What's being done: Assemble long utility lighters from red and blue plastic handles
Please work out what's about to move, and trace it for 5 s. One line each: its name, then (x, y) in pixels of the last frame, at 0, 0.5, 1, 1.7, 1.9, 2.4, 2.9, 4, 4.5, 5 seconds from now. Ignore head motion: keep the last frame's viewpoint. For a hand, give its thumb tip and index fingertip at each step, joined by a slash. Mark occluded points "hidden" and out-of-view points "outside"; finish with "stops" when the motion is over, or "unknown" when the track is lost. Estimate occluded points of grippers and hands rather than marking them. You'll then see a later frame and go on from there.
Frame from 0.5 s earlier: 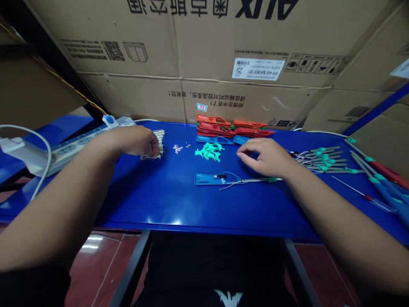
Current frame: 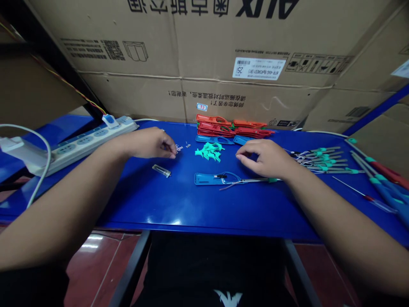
clear lighter fuel tank: (162, 171) (162, 171) (162, 171) (163, 172) (164, 173) (196, 181) (214, 172) (214, 175) (187, 170) (179, 168)
tiny pink plastic part: hidden hidden (197, 165) hidden hidden hidden (218, 171) (217, 176) (192, 171) (185, 170)
left hand: (172, 156)/(173, 156) (178, 156)/(174, 155) (199, 168)/(192, 169) (210, 167)/(215, 168) (177, 173)/(179, 168) (193, 186)/(196, 182) (211, 172)/(220, 170) (204, 170)/(216, 169) (186, 171)/(190, 172) (179, 173)/(183, 168)
right hand: (240, 158)/(237, 159) (238, 160)/(236, 161) (217, 172)/(215, 167) (218, 166)/(219, 169) (233, 159)/(233, 162) (232, 160)/(232, 165) (223, 171)/(218, 173) (223, 179)/(225, 185) (232, 157)/(225, 157) (228, 159)/(227, 162)

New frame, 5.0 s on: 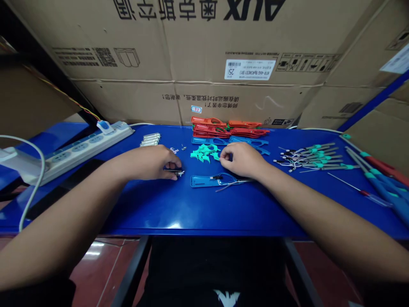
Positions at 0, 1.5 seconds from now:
green plastic trigger piece: (218, 158) (224, 180)
left hand: (174, 177)/(179, 171) (216, 177)/(219, 178)
right hand: (223, 160)/(222, 163) (235, 182)/(234, 186)

